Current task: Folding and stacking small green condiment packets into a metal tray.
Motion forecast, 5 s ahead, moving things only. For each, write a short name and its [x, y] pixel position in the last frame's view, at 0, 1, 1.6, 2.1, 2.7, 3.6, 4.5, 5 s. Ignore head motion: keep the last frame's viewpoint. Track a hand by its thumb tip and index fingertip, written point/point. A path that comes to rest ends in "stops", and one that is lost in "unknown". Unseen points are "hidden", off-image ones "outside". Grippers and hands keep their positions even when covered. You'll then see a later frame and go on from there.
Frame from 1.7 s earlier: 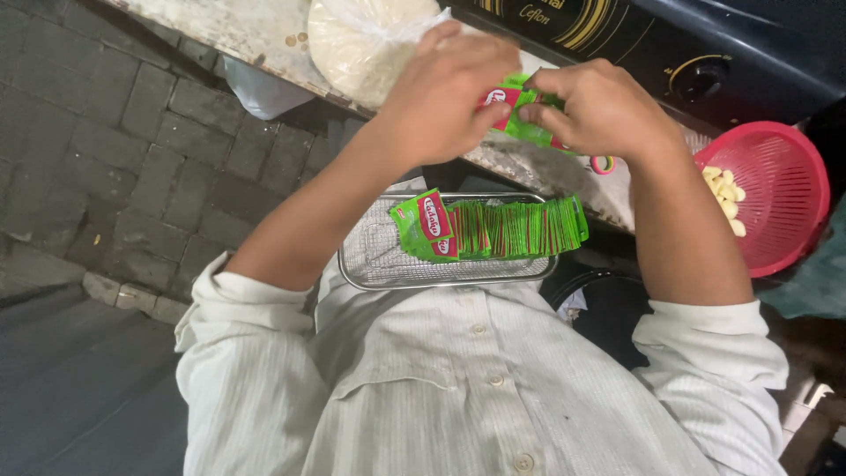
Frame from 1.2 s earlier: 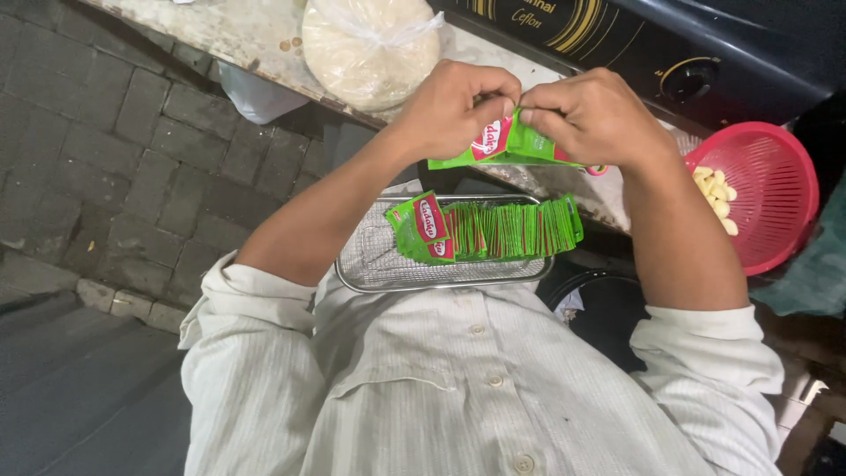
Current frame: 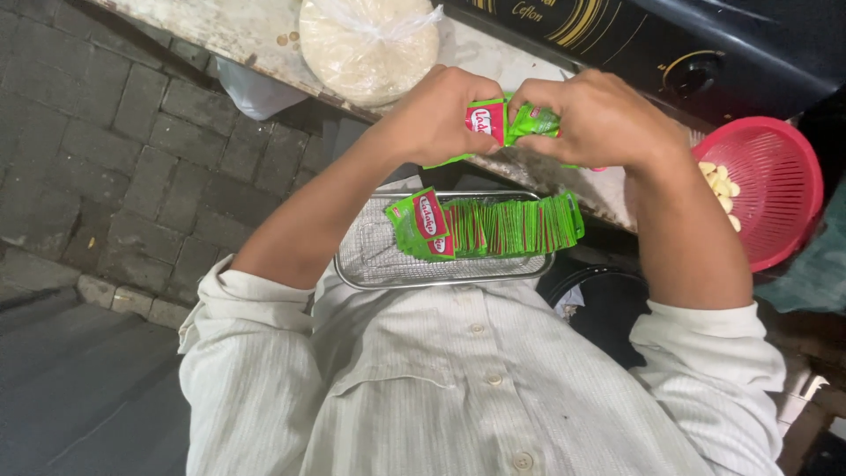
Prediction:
strip of green condiment packets: [535, 124] [542, 122] [535, 122] [531, 121] [504, 103] [526, 139] [524, 129] [526, 130]
green and red condiment packet: [481, 124] [422, 229] [434, 234] [432, 234] [419, 231] stops
green and red condiment packet: hidden hidden hidden hidden hidden [486, 133] [481, 116] [477, 121]
left hand: [496, 152]/[486, 135] [415, 224]/[438, 176] [441, 259]/[454, 188] [443, 272]/[456, 182] [462, 97]/[464, 90] [500, 102]/[484, 125] [499, 126]/[480, 134] [496, 144]/[476, 134]
right hand: [528, 145]/[521, 114] [568, 137]/[526, 101] [556, 139]/[517, 107] [538, 129]/[516, 109] [528, 117]/[530, 92] [507, 109]/[515, 109] [516, 121]/[522, 126] [512, 129]/[527, 125]

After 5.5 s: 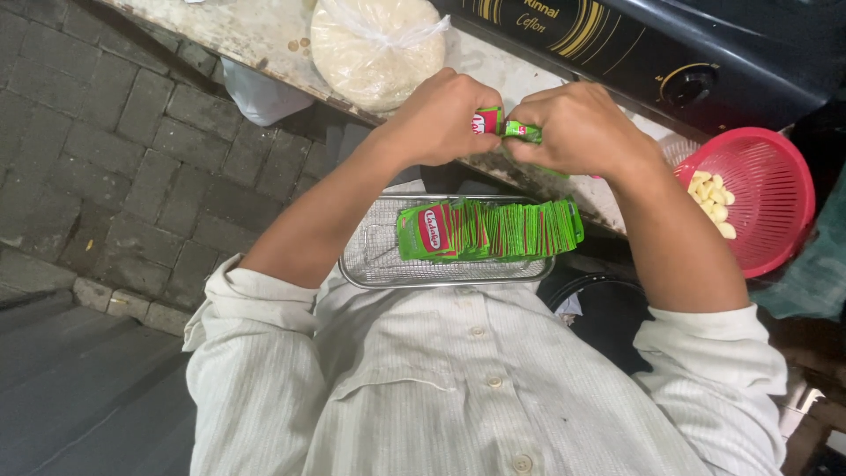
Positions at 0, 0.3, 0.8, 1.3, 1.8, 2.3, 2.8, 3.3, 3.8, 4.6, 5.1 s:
strip of green condiment packets: [525, 134] [523, 135] [576, 116] [563, 109] [524, 117] [516, 109] [517, 153] [515, 163] [514, 163] [525, 157] [532, 162]
green and red condiment packet: [484, 123] [483, 123] [410, 205] [422, 236] [416, 229] stops
left hand: [492, 142]/[476, 138] [491, 143]/[477, 139] [413, 210]/[417, 214] [434, 224]/[440, 229] [501, 107]/[499, 75] [484, 105]/[499, 47] [503, 123]/[501, 132] [500, 131]/[501, 139] [492, 146]/[481, 157] [491, 170]/[488, 155] [495, 167]/[485, 155]
right hand: [514, 141]/[526, 140] [517, 146]/[530, 145] [588, 117]/[574, 99] [571, 95]/[566, 76] [521, 129]/[563, 57] [532, 130]/[553, 125] [520, 135]/[531, 137] [516, 143]/[542, 155] [512, 152]/[516, 159] [513, 168]/[516, 150] [511, 163]/[513, 154]

